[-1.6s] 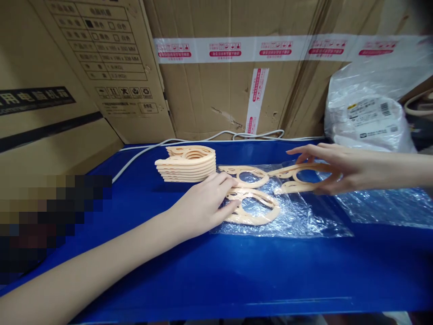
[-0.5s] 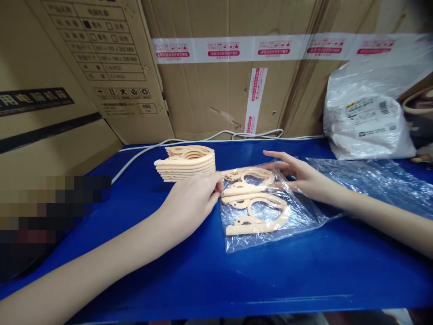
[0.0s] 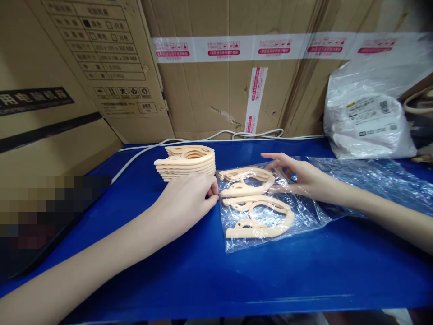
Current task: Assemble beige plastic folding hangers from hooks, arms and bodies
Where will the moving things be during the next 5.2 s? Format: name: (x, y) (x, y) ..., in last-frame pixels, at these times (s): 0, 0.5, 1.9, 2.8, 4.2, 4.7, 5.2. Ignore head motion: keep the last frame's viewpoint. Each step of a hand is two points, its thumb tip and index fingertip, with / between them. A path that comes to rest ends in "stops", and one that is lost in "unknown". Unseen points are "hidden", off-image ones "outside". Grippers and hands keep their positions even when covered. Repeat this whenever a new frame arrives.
beige folding hanger: (187, 154) (187, 154) (188, 154) (250, 177) (261, 191) (295, 164) (326, 180)
left hand: (212, 195)/(214, 199) (218, 205)/(212, 215) (186, 170)/(188, 140) (244, 204)/(245, 156) (263, 222)/(252, 166) (256, 233)/(258, 162) (248, 242)/(249, 189)
right hand: (271, 189)/(260, 156) (282, 193)/(264, 158) (289, 174)/(277, 149) (287, 170)/(270, 154) (277, 215)/(266, 160) (299, 184)/(285, 134) (325, 152)/(312, 132)

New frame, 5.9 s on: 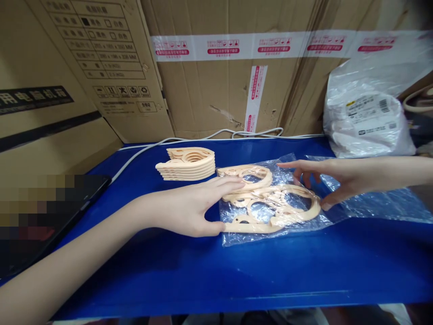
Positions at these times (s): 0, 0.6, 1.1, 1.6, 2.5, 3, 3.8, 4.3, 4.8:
beige folding hanger: (288, 205) (265, 211) stops
beige folding hanger: (187, 157) (187, 157) (187, 157) (187, 157) (188, 156) (191, 154) (267, 199) (317, 149) hidden
left hand: (227, 226)/(248, 186) (229, 229)/(246, 185) (228, 233)/(246, 184) (228, 232)/(248, 185) (184, 168)/(188, 145) (190, 166)/(192, 138) (266, 228)/(265, 168) (253, 224)/(244, 159) (250, 229)/(248, 175)
right hand: (315, 201)/(279, 166) (297, 210)/(262, 171) (292, 216)/(258, 171) (295, 214)/(261, 165) (289, 176)/(276, 152) (289, 170)/(278, 146) (275, 231)/(255, 172) (317, 162)/(301, 124) unknown

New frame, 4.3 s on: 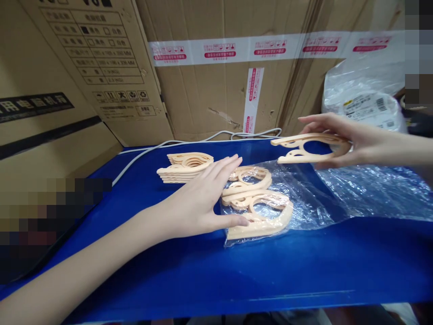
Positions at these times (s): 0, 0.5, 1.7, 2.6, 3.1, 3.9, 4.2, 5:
clear plastic bag: (272, 201) (272, 201) (271, 200) (272, 199) (276, 199) (279, 196) stops
beige folding hanger: (313, 149) hidden (260, 183) (250, 184) (249, 183) (249, 182) (254, 179) (254, 178)
left hand: (250, 225)/(241, 160) (247, 231)/(245, 176) (248, 231)/(252, 184) unknown

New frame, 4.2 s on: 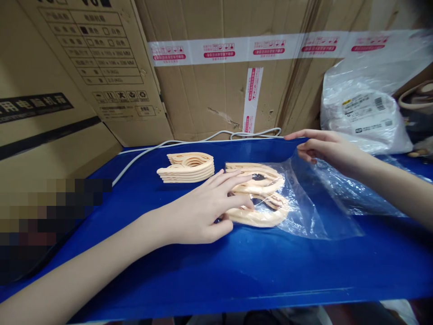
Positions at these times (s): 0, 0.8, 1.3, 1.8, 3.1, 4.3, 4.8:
clear plastic bag: (281, 197) (281, 197) (281, 194) (265, 192) (250, 165) (247, 148) (254, 149)
clear plastic bag: (369, 188) (369, 188) (369, 188) (369, 188) (369, 188) (371, 192) (284, 210)
beige folding hanger: (257, 208) (257, 207) hidden hidden hidden (243, 153) (244, 154)
beige folding hanger: (254, 179) (254, 177) (254, 176) (256, 178) (239, 157) (240, 142) (241, 142)
left hand: (226, 217)/(252, 215) (232, 210)/(252, 214) (301, 253)/(299, 202) (311, 253)/(311, 228) (259, 189)/(268, 181) (253, 184)/(262, 168) (237, 208)/(243, 188)
right hand: (297, 147)/(284, 142) (292, 167)/(279, 156) (282, 159)/(277, 165) (273, 161)/(277, 170) (254, 163)/(247, 160) (329, 208)/(309, 186) (248, 219)/(241, 201)

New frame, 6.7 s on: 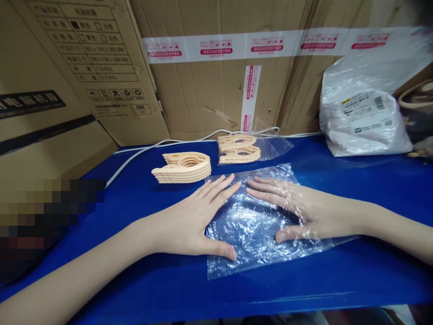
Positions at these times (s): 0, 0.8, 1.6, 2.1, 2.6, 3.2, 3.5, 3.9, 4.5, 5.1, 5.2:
clear plastic bag: (267, 219) (265, 218) (258, 227) (249, 233) (249, 233) (251, 230) (260, 231) (260, 228) stops
beige folding hanger: (183, 162) (184, 162) (200, 157) (251, 192) (270, 199) (309, 178) (303, 190) (313, 190) (270, 201) (250, 198) (245, 197)
left hand: (236, 259)/(241, 184) (188, 177)/(185, 143) (196, 175)/(190, 134) (243, 218)/(239, 155) (248, 236)/(247, 164) (191, 237)/(208, 190) (201, 231)/(217, 190) (201, 231)/(215, 192) (202, 229)/(218, 196) (203, 228)/(217, 192) (204, 228)/(217, 189)
right hand: (280, 240)/(247, 189) (302, 227)/(273, 182) (301, 235)/(268, 188) (283, 229)/(279, 187) (280, 228)/(265, 172) (317, 185)/(293, 153) (314, 200)/(286, 164) (322, 199)/(296, 158) (283, 216)/(263, 162) (277, 203)/(265, 163) (271, 201)/(263, 164)

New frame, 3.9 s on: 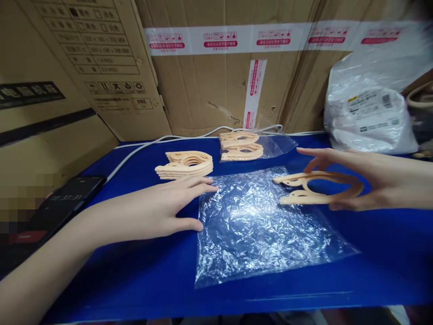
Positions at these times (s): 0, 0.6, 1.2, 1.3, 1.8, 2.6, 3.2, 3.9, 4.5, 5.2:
beige folding hanger: (319, 188) (275, 199) (254, 195) (248, 194) (239, 191) stops
beige folding hanger: (185, 161) (185, 161) (185, 161) (185, 161) (185, 161) (186, 161) (213, 163) (258, 193) (268, 205) (332, 177)
left hand: (203, 227)/(217, 189) (204, 225)/(221, 192) (205, 225)/(219, 189) (206, 224)/(219, 186) (204, 225)/(220, 189) (185, 177)/(185, 144) (212, 184)/(210, 139) (244, 227)/(249, 163) (261, 242)/(257, 176) (207, 267)/(223, 183)
right hand: (327, 197)/(301, 156) (287, 214)/(267, 159) (281, 201)/(269, 160) (275, 199)/(266, 161) (266, 197)/(260, 167) (281, 182)/(273, 158) (291, 173)/(278, 158) (284, 192)/(276, 171) (274, 234)/(263, 177) (335, 192)/(307, 157)

